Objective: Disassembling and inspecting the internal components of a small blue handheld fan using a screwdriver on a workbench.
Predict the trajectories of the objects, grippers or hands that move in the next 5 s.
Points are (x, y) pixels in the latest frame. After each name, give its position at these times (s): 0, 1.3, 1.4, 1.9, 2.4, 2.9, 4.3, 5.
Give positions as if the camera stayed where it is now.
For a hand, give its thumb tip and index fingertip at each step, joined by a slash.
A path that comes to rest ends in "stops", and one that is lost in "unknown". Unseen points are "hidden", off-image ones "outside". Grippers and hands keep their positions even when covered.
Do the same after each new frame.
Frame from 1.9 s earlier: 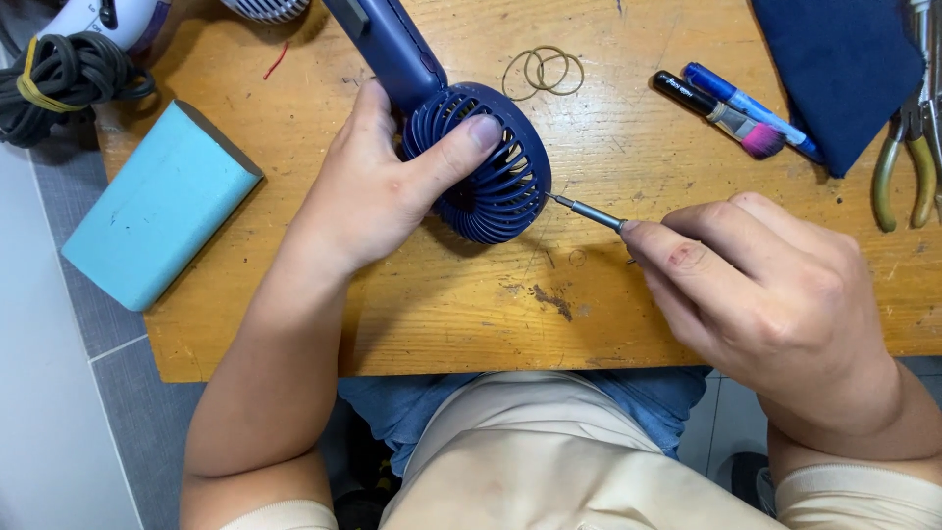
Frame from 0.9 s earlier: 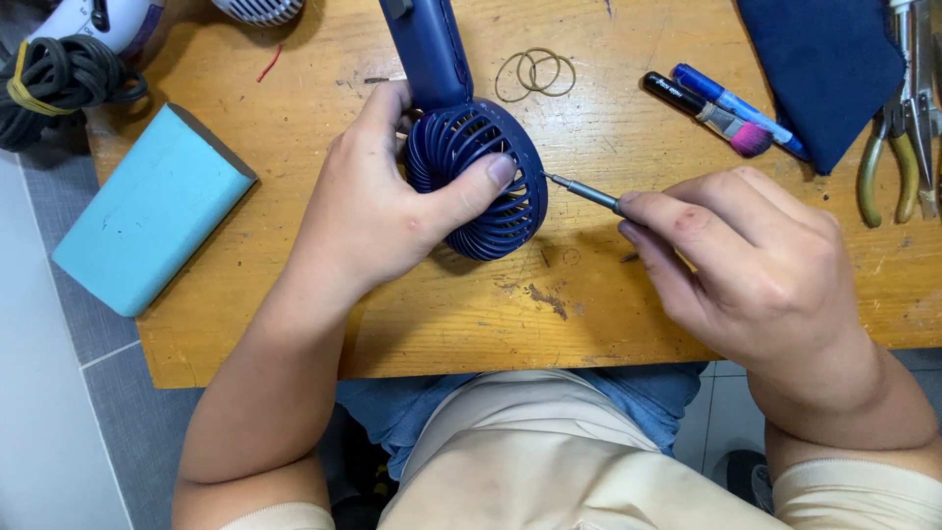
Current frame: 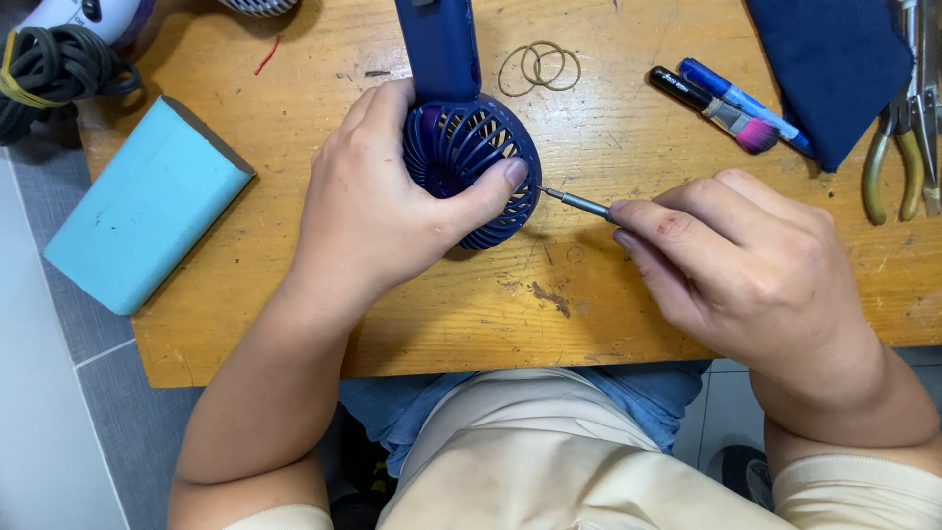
blue handheld fan body: (462, 135) (495, 136) (495, 135) (504, 148) (549, 177) (553, 177) (473, 101) (482, 199)
blue fan front grille cover: hidden hidden hidden hidden (601, 176) (585, 196) (663, 60) (667, 45)
blue fan propeller with purple hub: hidden hidden hidden hidden hidden hidden (478, 137) (452, 207)
dark precision screwdriver: (606, 213) (618, 199) (615, 201) (631, 198) (683, 179) (635, 154) (728, 65) (685, 176)
metal screwdriver bit: (552, 193) (560, 180) (560, 183) (569, 175) (685, 108) (653, 67) outside hidden
left hand: (511, 171)/(443, 117) (534, 229)/(452, 65) (532, 231)/(455, 62) (534, 247)/(479, 76) (560, 251)/(566, 151) (561, 256)/(565, 127) (398, 92)/(509, 70) (392, 83)/(554, 192)
right hand: (623, 217)/(618, 211) (622, 204)/(625, 187) (626, 203)/(623, 189) (638, 199)/(635, 186) (623, 244)/(647, 187) (577, 279)/(597, 178) (701, 78)/(653, 64) (607, 206)/(675, 180)

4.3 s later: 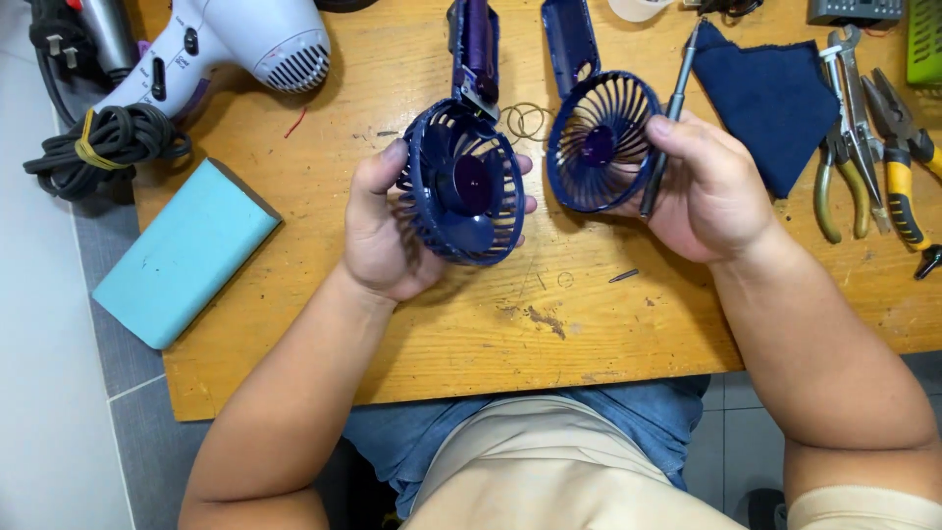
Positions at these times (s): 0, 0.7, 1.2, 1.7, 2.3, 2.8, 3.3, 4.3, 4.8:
blue handheld fan body: (465, 155) (477, 233) (491, 128) (502, 117) (516, 116) (519, 115) (509, 112) (512, 118) (548, 150)
blue fan propeller with purple hub: (471, 183) (451, 241) (463, 94) (483, 67) (503, 61) (511, 60) (502, 58) (502, 61) (550, 102)
dark precision screwdriver: (671, 118) (644, 206) (604, 190) (622, 206) (643, 177) (615, 187) (622, 172) (631, 173) (675, 157)
round purple button cap: hidden hidden (527, 156) (523, 160) (529, 165) (521, 174) (515, 167) (522, 174) (554, 208)
metal screwdriver bit: (698, 25) hidden hidden hidden (652, 120) (619, 112) (632, 102) (638, 104) (708, 88)
left hand: (406, 150)/(494, 129) (400, 144)/(537, 225) (538, 221)/(537, 173) (525, 211)/(524, 171) (525, 217)/(537, 167) (523, 218)/(538, 151) (526, 211)/(522, 155) (532, 223)/(527, 164) (553, 246)/(551, 189)
right hand: (650, 129)/(612, 119) (583, 235)/(636, 210) (550, 244)/(589, 174) (562, 227)/(584, 211) (586, 208)/(616, 210) (569, 231)/(608, 221) (559, 234)/(605, 215) (570, 222)/(616, 221) (590, 205)/(645, 207)

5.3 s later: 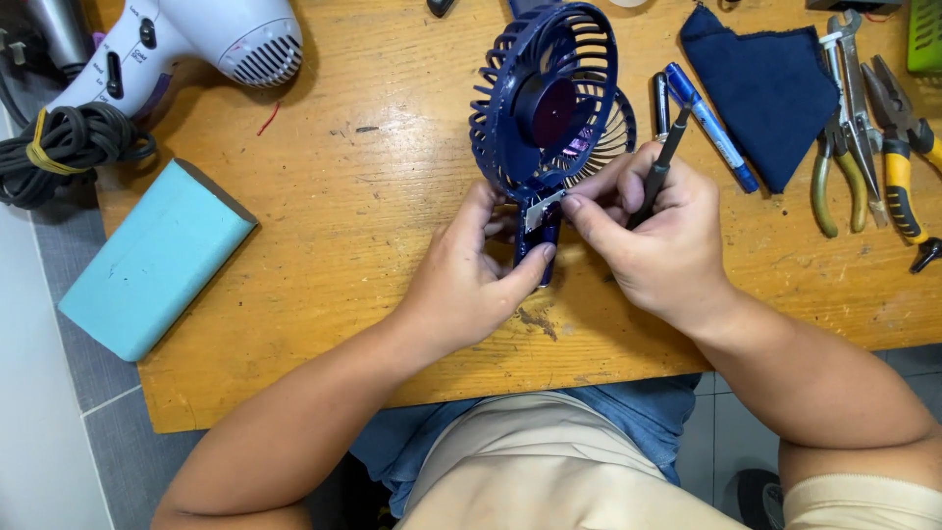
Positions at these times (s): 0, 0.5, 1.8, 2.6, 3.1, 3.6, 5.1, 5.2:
blue handheld fan body: (539, 147) (537, 146) (537, 146) (467, 111) (445, 97) (370, 72) (362, 87) (362, 87)
blue fan front grille cover: (615, 132) (615, 132) (615, 132) (615, 132) (579, 80) (596, 68) (505, 198) (519, 218)
blue fan propeller with purple hub: (553, 112) (552, 113) (553, 112) (470, 56) (444, 42) (371, 24) (367, 40) (367, 40)
dark precision screwdriver: (661, 168) (657, 165) (596, 235) (656, 145) (607, 158) (695, 115) (604, 256) (648, 229)
purple plastic ring: hidden hidden hidden hidden hidden hidden (484, 160) (507, 176)
left hand: (546, 252)/(527, 201) (548, 250)/(529, 187) (542, 259)/(535, 208) (491, 196)/(484, 176) (451, 153)/(463, 153) (400, 126)/(385, 134) (473, 171)/(488, 149) (492, 193)/(513, 170)
right hand: (569, 200)/(629, 213) (578, 198)/(633, 207) (530, 220)/(593, 250) (598, 169)/(644, 189) (602, 179)/(609, 145) (625, 147)/(651, 147) (552, 258)/(599, 265) (566, 232)/(625, 256)

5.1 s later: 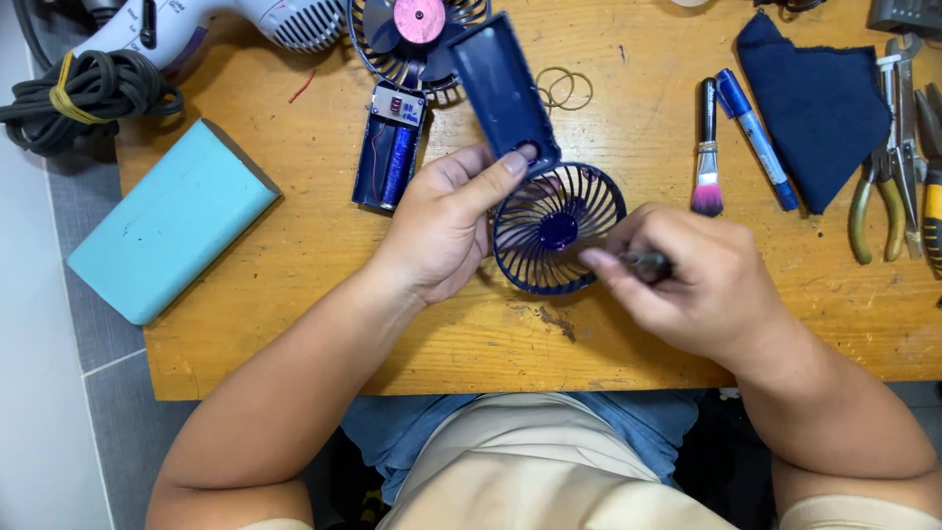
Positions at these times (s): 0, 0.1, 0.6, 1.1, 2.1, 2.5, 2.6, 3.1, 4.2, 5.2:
blue handheld fan body: (406, 66) (406, 66) (406, 66) (406, 66) (406, 66) (415, 53) (416, 55) (460, 48) (510, 66) (587, 176)
blue fan front grille cover: (545, 194) (563, 216) (590, 272) (581, 282) (592, 143) (667, 80) (659, 85) (655, 75) stops
blue fan propeller with purple hub: (419, 16) (419, 16) (419, 16) (419, 16) (419, 16) (422, 12) (422, 15) (461, 3) (513, 9) (626, 163)
dark precision screwdriver: (645, 264) (696, 240) (647, 253) (653, 221) (731, 134) (821, 64) (790, 74) (694, 169) (648, 198) (617, 205)
purple plastic ring: (527, 153) (551, 172) (595, 224) hidden hidden hidden hidden hidden hidden hidden
left hand: (515, 163)/(532, 142) (533, 188)/(554, 167) (570, 236)/(588, 234) (564, 235)/(578, 246) (513, 151)/(520, 107) (422, 111)/(379, 119) (427, 122)/(362, 123) (486, 163)/(451, 141) (532, 164)/(520, 134) (580, 271)/(555, 222)
right hand: (589, 261)/(637, 273) (608, 235)/(669, 266) (596, 225)/(644, 252) (591, 227)/(655, 252) (648, 162)/(703, 176) (738, 85)/(776, 113) (727, 88)/(766, 121) (650, 169)/(688, 183) (668, 215)/(637, 173) (597, 192)/(625, 115)

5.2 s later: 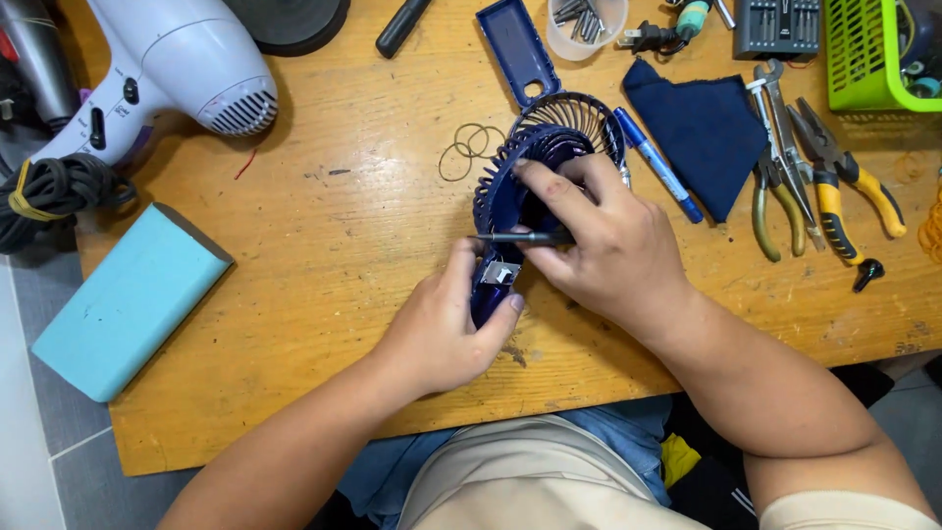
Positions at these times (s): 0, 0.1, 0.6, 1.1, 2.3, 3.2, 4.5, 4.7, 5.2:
blue handheld fan body: (512, 213) (511, 213) (525, 225) (489, 289) (476, 295) (396, 210) (419, 226) (420, 237) (412, 241)
blue fan propeller with purple hub: (542, 199) (543, 202) (554, 193) (511, 260) (511, 263) (535, 211) (497, 221) stops
dark precision screwdriver: (536, 237) (535, 233) (555, 220) (511, 296) (512, 288) (542, 228) (534, 199) (604, 152) (568, 288)
metal screwdriver bit: (483, 237) (482, 233) (508, 218) (469, 315) hidden (488, 218) hidden hidden (530, 286)
left hand: (515, 300)/(491, 257) (519, 305)/(492, 261) (523, 309)/(512, 271) (463, 258)/(481, 200) (481, 248)/(510, 228) (311, 173)/(411, 152) (379, 187)/(371, 134) (362, 180)/(416, 153) (367, 180)/(449, 192)
right hand: (518, 228)/(526, 160) (514, 229)/(528, 161) (541, 219)/(549, 165) (489, 284)/(497, 228) (475, 289)/(485, 233) (525, 242)/(524, 179) (549, 220)/(523, 178) (594, 182)/(587, 159) (584, 317)/(586, 304)

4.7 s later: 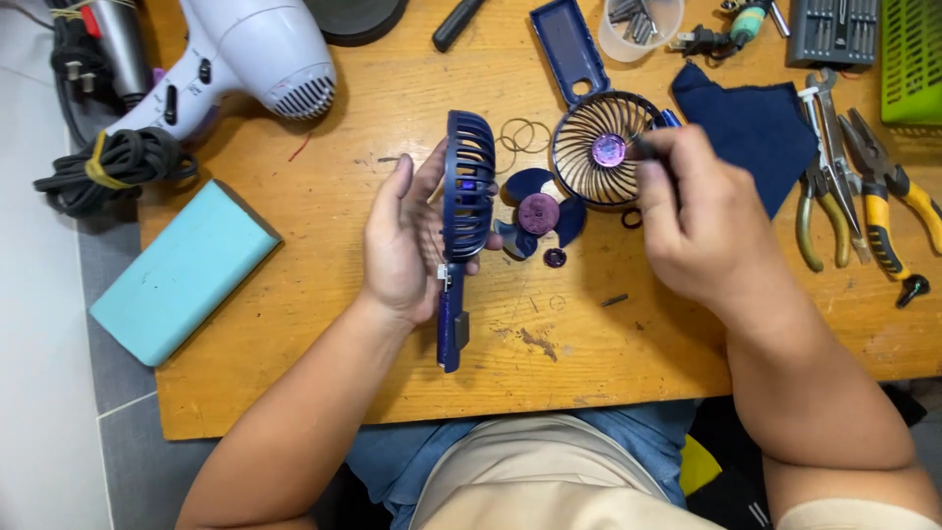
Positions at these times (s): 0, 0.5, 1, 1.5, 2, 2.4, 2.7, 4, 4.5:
blue handheld fan body: (464, 224) (479, 222) (437, 170) (458, 193) stops
dark precision screwdriver: (651, 150) (601, 286) (614, 225) (560, 260) (572, 267) (566, 276) (586, 244) (551, 253) (568, 235)
metal screwdriver bit: hidden (561, 283) (547, 268) (527, 248) (501, 221) hidden hidden (505, 72) (505, 72)
metal screwdriver bit: (614, 299) hidden hidden hidden hidden hidden hidden (571, 239) (590, 217)
left hand: (412, 165)/(463, 144) (418, 166)/(494, 183) (400, 157)/(358, 112) (533, 252)/(535, 226) (498, 207)/(495, 228) (514, 78)/(498, 83) (511, 61)/(510, 40) (553, 270)/(561, 246) (567, 254)/(577, 226)
right hand: (639, 179)/(632, 157) (617, 315)/(619, 302) (582, 251)/(570, 227) (554, 268)/(548, 257) (591, 279)/(568, 268) (579, 290)/(555, 270) (583, 256)/(566, 231) (585, 236)/(580, 221) (583, 242)/(570, 205)

